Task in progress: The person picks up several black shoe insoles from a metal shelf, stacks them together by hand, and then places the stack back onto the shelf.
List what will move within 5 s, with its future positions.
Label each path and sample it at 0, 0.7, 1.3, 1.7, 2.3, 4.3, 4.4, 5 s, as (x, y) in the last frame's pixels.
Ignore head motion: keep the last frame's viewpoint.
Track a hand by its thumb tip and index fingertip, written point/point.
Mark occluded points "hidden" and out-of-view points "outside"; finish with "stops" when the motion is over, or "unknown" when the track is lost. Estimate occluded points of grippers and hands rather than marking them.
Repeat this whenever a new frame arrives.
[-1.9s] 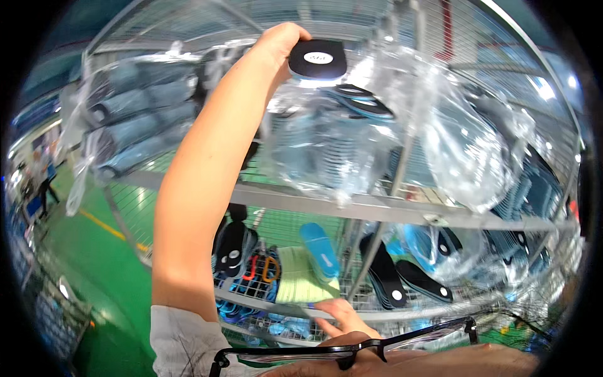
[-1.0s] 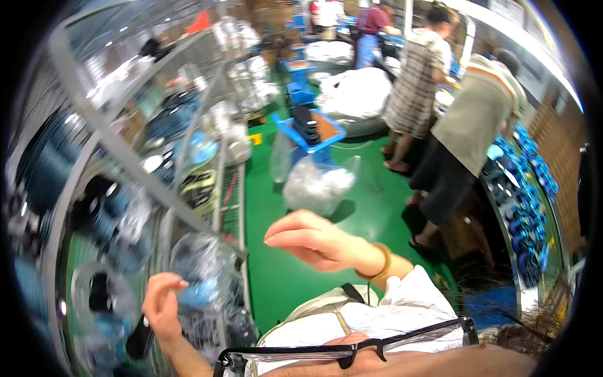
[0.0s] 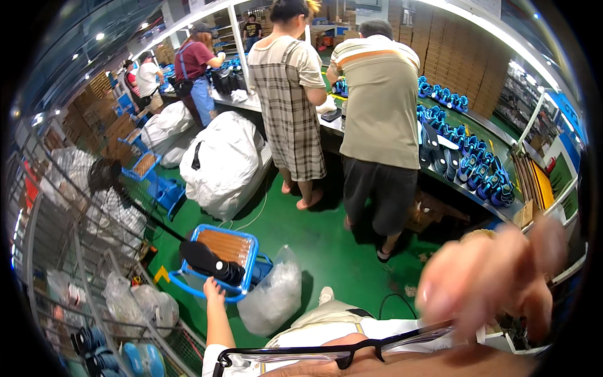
stack of black insoles: (203, 259) (207, 263) (206, 258) (202, 253) (195, 220) outside hidden hidden
left hand: (211, 277)/(212, 279) (223, 267)/(222, 278) (224, 270)/(226, 274) (215, 262)/(218, 273) (210, 254)/(199, 239) outside outside unknown
right hand: (522, 333)/(551, 250) (270, 211)/(267, 209) (219, 265)/(220, 257) (215, 256)/(222, 257) (213, 252)/(205, 218) outside unknown

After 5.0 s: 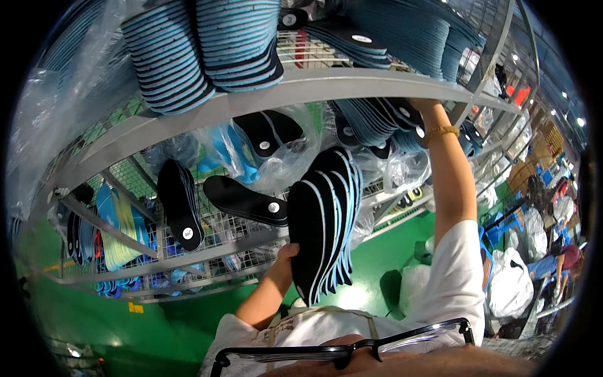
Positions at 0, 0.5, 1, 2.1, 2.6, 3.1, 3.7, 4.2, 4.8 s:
stack of black insoles: (322, 224) (424, 237) (472, 284) (470, 290) (471, 292) (460, 288) (443, 263) (437, 259) (422, 246)
left hand: (295, 249)/(320, 227) (424, 278)/(397, 229) (445, 338)/(455, 287) (450, 347)/(453, 292) (451, 349)/(456, 299) (446, 316)/(434, 268) (435, 315)/(428, 282) (434, 317)/(422, 277) (409, 276)/(405, 241)
right hand: (398, 80)/(395, 75) (401, 295)/(450, 262) (455, 342)/(476, 308) unknown

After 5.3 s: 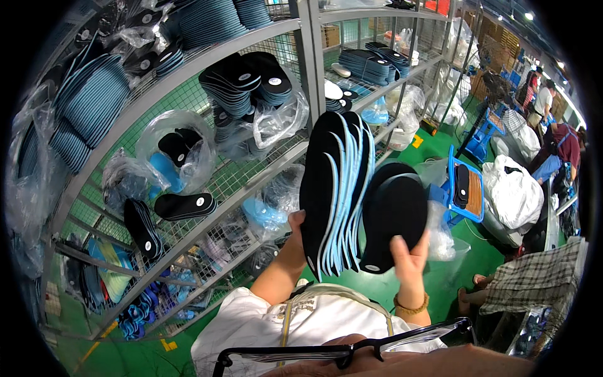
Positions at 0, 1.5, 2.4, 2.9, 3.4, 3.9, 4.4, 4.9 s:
stack of black insoles: (334, 193) (214, 200) (254, 161) (374, 188) (408, 213) (398, 215) (412, 226) (400, 216)
small bunch of black insoles: (393, 217) outside stops
left hand: (298, 212)/(331, 183) (213, 228)/(206, 213) (291, 206)/(226, 183) (380, 242)/(335, 200) (412, 264)/(385, 230) (401, 260)/(368, 237) (383, 228)/(410, 223) (364, 227)/(384, 209)
right hand: (395, 238)/(412, 214) outside (284, 227)/(310, 159) (390, 241)/(420, 209) (417, 260)/(439, 229) (412, 257)/(422, 228) (400, 268)/(435, 253) (407, 259)/(437, 238)

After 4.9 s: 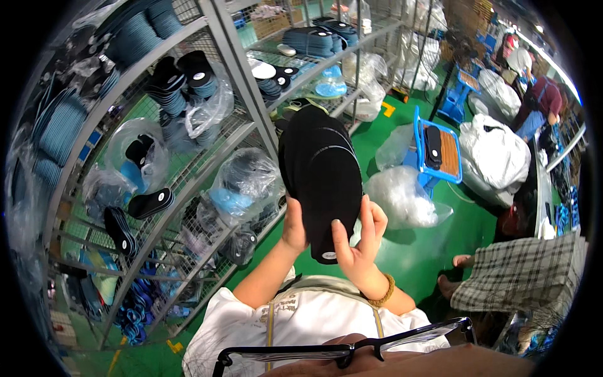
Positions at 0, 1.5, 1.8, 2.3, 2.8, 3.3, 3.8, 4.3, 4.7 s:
stack of black insoles: (321, 179) (168, 167) (163, 159) (160, 163) (153, 159) (154, 152) (154, 137) (167, 150) (146, 176)
black insole with blue underside: hidden (195, 182) (191, 158) outside outside (216, 182) (219, 66) (200, 110) (185, 150)
left hand: (282, 196)/(313, 176) (175, 190)/(169, 181) (168, 179)/(167, 174) (156, 177)/(159, 170) (164, 171)/(150, 175) (166, 164)/(153, 167) (141, 147)/(152, 132) (174, 156)/(168, 152) (171, 185)/(147, 184)
right hand: (336, 225)/(365, 198) (197, 186)/(206, 167) (196, 156)/(205, 142) outside outside (207, 168)/(204, 158) (211, 47)/(212, 48) (210, 92)/(217, 95) (181, 155)/(188, 135)

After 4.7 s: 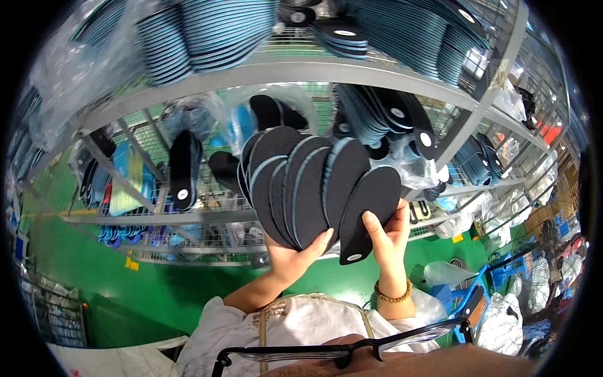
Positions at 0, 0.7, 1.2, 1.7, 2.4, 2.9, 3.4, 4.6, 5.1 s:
stack of black insoles: (301, 190) (150, 247) (145, 221) (175, 203) (189, 189) (175, 199) (106, 218) (83, 214) (66, 237)
black insole with blue underside: (369, 212) (215, 255) (202, 236) (254, 238) (237, 242) (228, 247) (170, 227) (93, 215) (34, 182)
left hand: (327, 233)/(295, 200) (182, 287)/(137, 254) (162, 252)/(144, 223) (167, 220)/(175, 197) (193, 226)/(185, 194) (171, 223)/(169, 198) (102, 231)/(107, 215) (88, 239)/(83, 215) (70, 248)/(68, 238)
right hand: (364, 215)/(382, 199) (207, 259)/(228, 241) (202, 234)/(212, 219) (273, 202)/(249, 194) (242, 244)/(249, 232) (233, 244)/(241, 230) (174, 203)/(168, 194) (94, 211)/(94, 197) (26, 171)/(28, 155)

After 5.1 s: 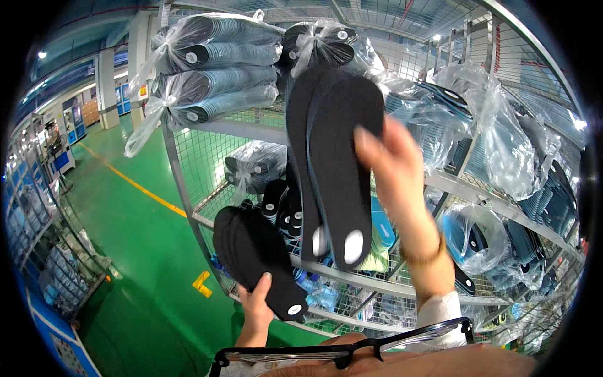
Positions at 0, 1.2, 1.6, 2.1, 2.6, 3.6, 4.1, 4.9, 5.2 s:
stack of black insoles: (256, 259) (320, 239) (412, 279) (485, 332) (492, 347) (414, 303) (396, 298) (459, 285) (474, 304)
black insole pair with blue edges: hidden hidden (417, 288) (474, 331) (482, 345) (572, 207) (543, 160) hidden hidden
left hand: (267, 279)/(253, 259) (330, 272)/(304, 252) (389, 287)/(392, 278) (471, 317)/(473, 328) (482, 330)/(481, 339) (410, 301)/(412, 301) (386, 297)/(389, 296) (447, 299)/(443, 282) (469, 332)/(463, 303)

